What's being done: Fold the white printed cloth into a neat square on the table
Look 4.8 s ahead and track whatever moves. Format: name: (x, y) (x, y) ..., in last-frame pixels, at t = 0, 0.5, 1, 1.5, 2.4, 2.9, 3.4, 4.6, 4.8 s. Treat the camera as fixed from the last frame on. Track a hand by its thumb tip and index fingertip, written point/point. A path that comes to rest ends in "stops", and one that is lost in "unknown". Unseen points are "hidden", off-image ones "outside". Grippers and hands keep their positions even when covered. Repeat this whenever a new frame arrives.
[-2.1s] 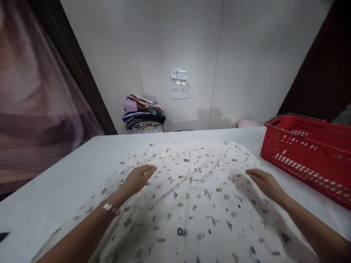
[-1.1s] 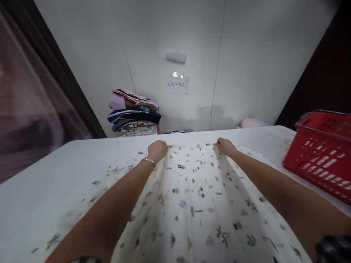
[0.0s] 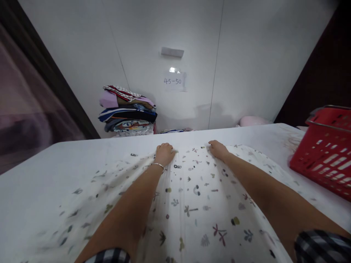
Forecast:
white printed cloth: (188, 201) (188, 201) (187, 203) (188, 204) outside outside outside outside outside
left hand: (174, 151)/(172, 150) (171, 138)/(169, 138) (173, 149)/(172, 150) (170, 151)/(168, 152) outside outside outside outside outside
right hand: (211, 147)/(209, 144) (209, 140)/(209, 141) (207, 146)/(207, 146) (213, 146)/(211, 147) outside outside outside outside outside

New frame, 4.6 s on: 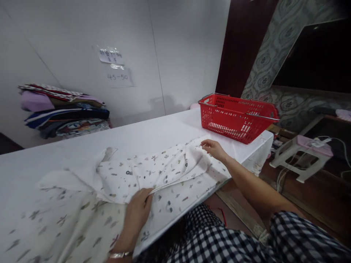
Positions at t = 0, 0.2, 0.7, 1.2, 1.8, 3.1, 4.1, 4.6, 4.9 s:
white printed cloth: (127, 191) (127, 191) (125, 194) (125, 194) (125, 193) (131, 192) (134, 201) stops
left hand: (152, 194)/(154, 192) (152, 194)/(155, 192) (152, 196)/(155, 196) (152, 198)/(156, 198) (152, 198)/(157, 198) (156, 187)/(159, 186) (185, 173)/(187, 172) (191, 179)/(188, 184) (188, 174)/(189, 175)
right hand: (203, 149)/(200, 146) (208, 158)/(204, 155) (198, 149)/(198, 151) (191, 153)/(192, 154) (189, 154)/(188, 156) (210, 129)/(209, 129) (224, 139)/(223, 140) (227, 147)/(226, 147) (230, 144)/(229, 144)

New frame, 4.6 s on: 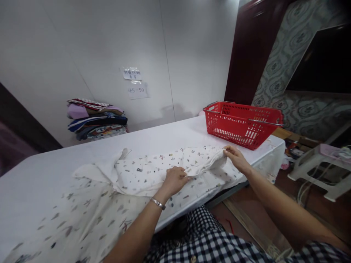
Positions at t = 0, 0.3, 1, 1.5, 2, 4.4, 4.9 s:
white printed cloth: (141, 190) (142, 190) (143, 187) (144, 186) (143, 190) (156, 193) (166, 197)
left hand: (190, 178)/(188, 182) (188, 172)/(189, 174) (186, 168)/(186, 170) (186, 168)/(184, 169) (186, 172)/(184, 177) (123, 180)/(128, 176) (159, 194)/(165, 191)
right hand: (226, 150)/(226, 150) (228, 147)/(227, 147) (228, 145)/(227, 146) (229, 148)/(226, 144) (222, 150)/(218, 149) unknown

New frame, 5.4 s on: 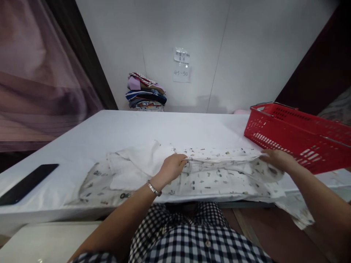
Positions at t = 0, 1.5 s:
left hand: (186, 161)/(187, 162) (139, 171)/(135, 174)
right hand: (260, 155)/(262, 154) (200, 185)/(199, 190)

